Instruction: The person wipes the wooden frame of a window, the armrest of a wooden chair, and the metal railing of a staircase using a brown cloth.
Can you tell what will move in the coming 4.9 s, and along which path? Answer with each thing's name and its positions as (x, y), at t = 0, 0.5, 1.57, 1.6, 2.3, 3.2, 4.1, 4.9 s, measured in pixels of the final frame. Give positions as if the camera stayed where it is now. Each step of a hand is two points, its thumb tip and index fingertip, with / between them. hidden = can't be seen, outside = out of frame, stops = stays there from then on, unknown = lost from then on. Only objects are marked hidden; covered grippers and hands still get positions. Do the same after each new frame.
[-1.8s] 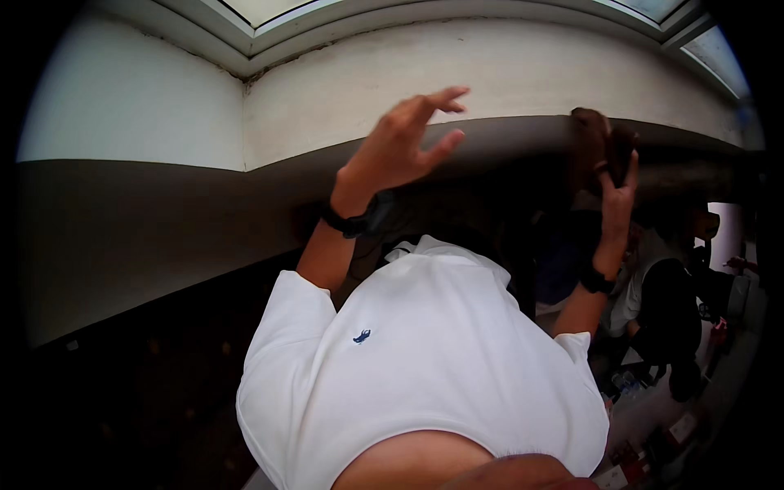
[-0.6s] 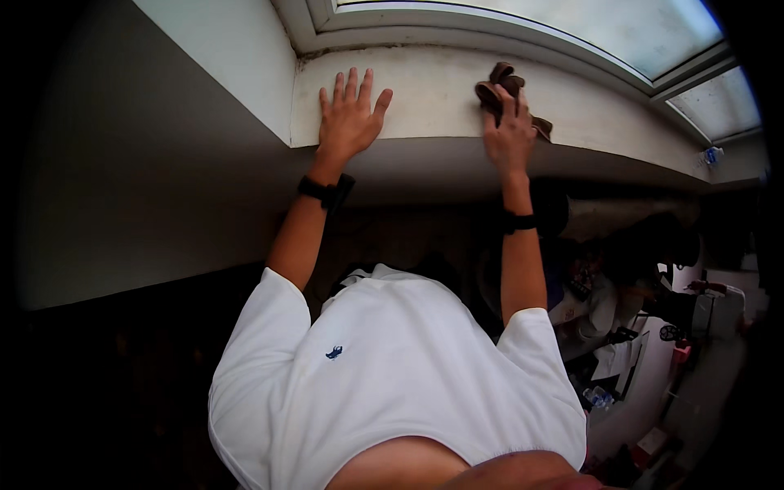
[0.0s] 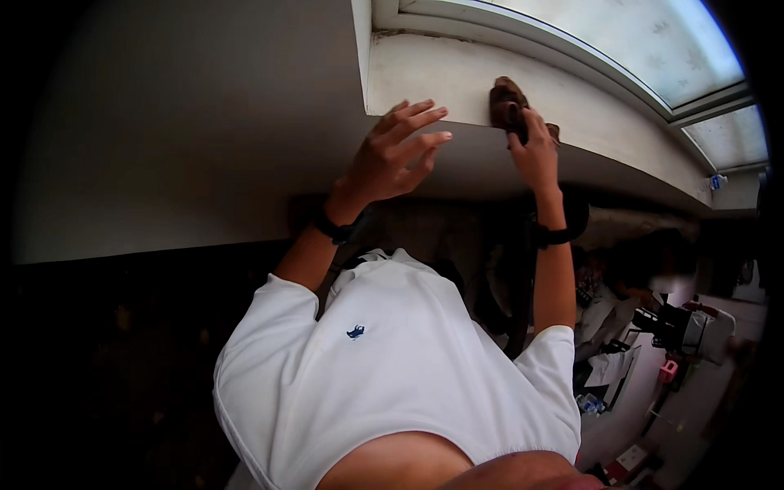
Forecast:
brown cloth: (512, 108) (399, 73) (411, 76) (421, 78) (545, 111) (601, 117) (585, 143) (436, 361)
left hand: (429, 149)/(446, 131) (358, 31)/outside (360, 40)/(332, 2) (360, 40)/(332, 2) (408, 86)/(420, 53) (464, 107)/(458, 74) (452, 104)/(447, 67) (470, 127)/(482, 124)
right hand: (513, 132)/(525, 109) (384, 89)/(395, 66) (403, 99)/(419, 79) (410, 101)/(426, 81) (528, 113)/(549, 109) (591, 116)/(604, 107) (572, 156)/(591, 143) (436, 365)/(442, 367)

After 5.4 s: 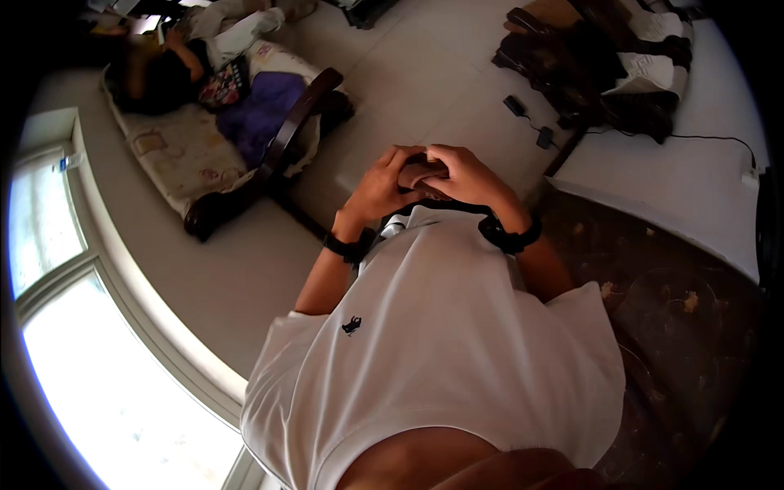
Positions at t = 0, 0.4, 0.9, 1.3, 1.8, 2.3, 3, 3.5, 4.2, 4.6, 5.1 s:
brown cloth: (423, 175) (499, 162) (546, 99) (565, 80) (620, 104) (643, 125) (625, 108) (650, 127) (622, 113) (630, 116) (639, 124)
left hand: (424, 190)/(423, 147) (467, 155)/(476, 143) (495, 51)/(499, 49) (499, 51)/(503, 51) (603, 99)/(600, 104) (652, 116)/(643, 112) (617, 100)/(613, 94) (647, 121)/(653, 116) (614, 106)/(617, 105) (627, 109)/(636, 108) (634, 118)/(644, 117)
right hand: (425, 180)/(436, 166) (516, 163)/(530, 163) (591, 124)/(591, 129) (606, 106)/(593, 96) (635, 91)/(623, 110) (642, 123)/(637, 135) (621, 115)/(620, 126) (641, 119)/(639, 133) (621, 124)/(619, 124) (621, 123)/(619, 125) (627, 129)/(627, 131)

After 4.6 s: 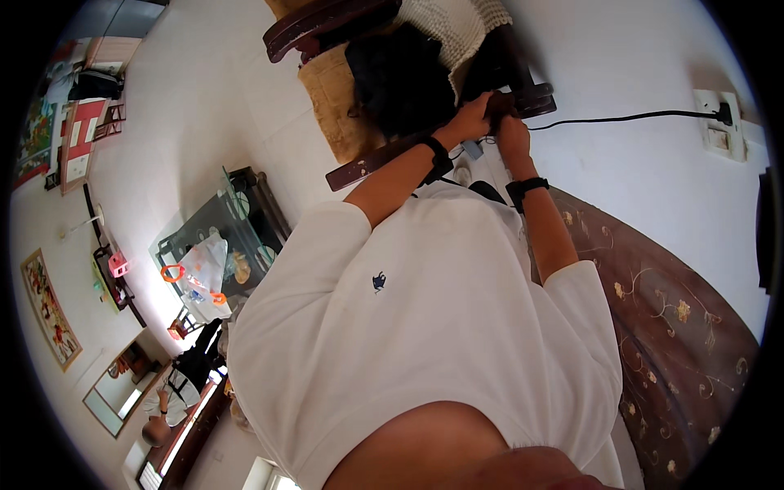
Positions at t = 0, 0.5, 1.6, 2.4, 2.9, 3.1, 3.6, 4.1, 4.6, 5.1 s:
brown cloth: (499, 108) (515, 107) (529, 88) (510, 80) (527, 85) (519, 89) (464, 104) (528, 86) (510, 93) (478, 110)
left hand: (490, 118)/(493, 95) (505, 120)/(510, 94) (518, 105)/(515, 77) (511, 112)/(492, 86) (517, 121)/(504, 87) (515, 130)/(501, 96) (459, 115)/(452, 102) (518, 100)/(519, 80) (500, 118)/(492, 108) (478, 133)/(470, 125)
right hand: (502, 126)/(502, 128) (512, 128)/(515, 127) (511, 105)/(522, 94) (510, 101)/(522, 83) (516, 105)/(533, 85) (520, 104)/(532, 87) (475, 121)/(480, 112) (526, 109)/(533, 100) (516, 115)/(511, 103) (485, 130)/(483, 110)

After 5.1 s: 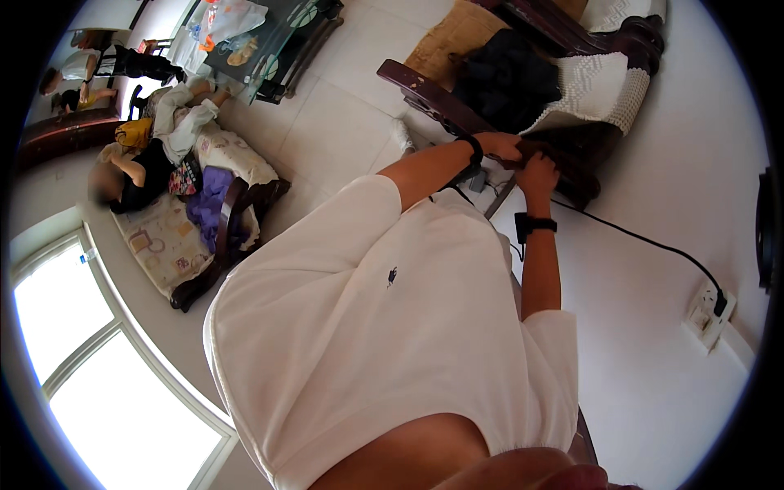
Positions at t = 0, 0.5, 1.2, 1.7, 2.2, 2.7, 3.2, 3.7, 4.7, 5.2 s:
brown cloth: (533, 152) (553, 154) (473, 173) (467, 124) (451, 117) (432, 108) (400, 85) (428, 97) (444, 101) (399, 74)
left hand: (515, 162)/(514, 154) (539, 169)/(542, 141) (470, 174)/(482, 152) (451, 136)/(453, 95) (431, 132)/(439, 120) (426, 131)/(428, 119) (401, 113)/(399, 105) (427, 118)/(416, 105) (425, 120)/(424, 108) (389, 91)/(386, 70)
right hand: (521, 168)/(536, 156) (549, 165)/(561, 162) (475, 177)/(488, 172) (478, 125)/(484, 122) (461, 118)/(472, 114) (438, 101)/(441, 87) (401, 85)/(403, 72) (427, 105)/(438, 88) (450, 110)/(463, 99) (402, 80)/(402, 71)

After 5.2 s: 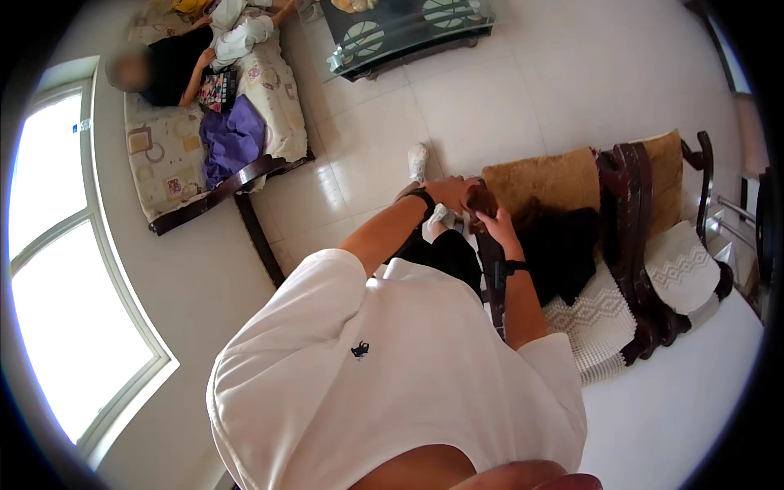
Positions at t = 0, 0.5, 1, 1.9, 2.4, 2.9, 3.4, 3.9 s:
brown cloth: (480, 202) (468, 127) (485, 66) outside outside outside outside (489, 38)
left hand: (460, 213)/(474, 185) (442, 118)/(443, 104) (438, 81)/(443, 81) (469, 28)/(457, 23) (453, 12)/(442, 15) outside (538, 43)/(527, 48) (563, 62)/(560, 67)
right hand: (477, 212)/(485, 196) (491, 141)/(504, 131) (514, 59)/(514, 70) outside outside outside outside (501, 36)/(482, 34)

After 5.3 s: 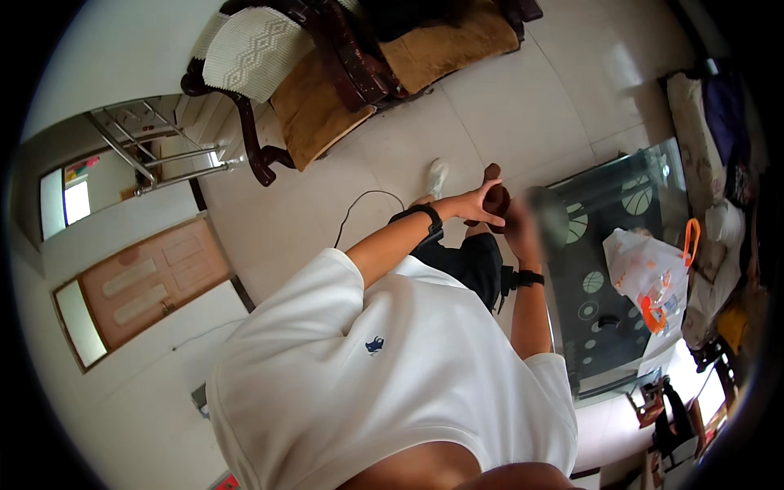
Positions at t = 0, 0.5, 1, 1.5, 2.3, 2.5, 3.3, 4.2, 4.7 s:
brown cloth: (495, 198) (444, 186) (351, 133) (326, 50) (346, 42) (338, 28) (362, 42) (363, 55) (356, 30)
left hand: (497, 229)/(499, 184) (435, 192)/(446, 164) (354, 135)/(352, 114) (329, 56)/(328, 41) (359, 47)/(350, 34) (349, 35)/(342, 22) (361, 51)/(368, 42) (358, 61)/(366, 53) (359, 32)/(356, 25)
right hand: (511, 210)/(506, 201) (457, 174)/(453, 176) (388, 188)/(391, 187) (415, 162)/(417, 164) (394, 75)/(405, 83) (389, 73)/(395, 84) (380, 72)/(383, 77) stops

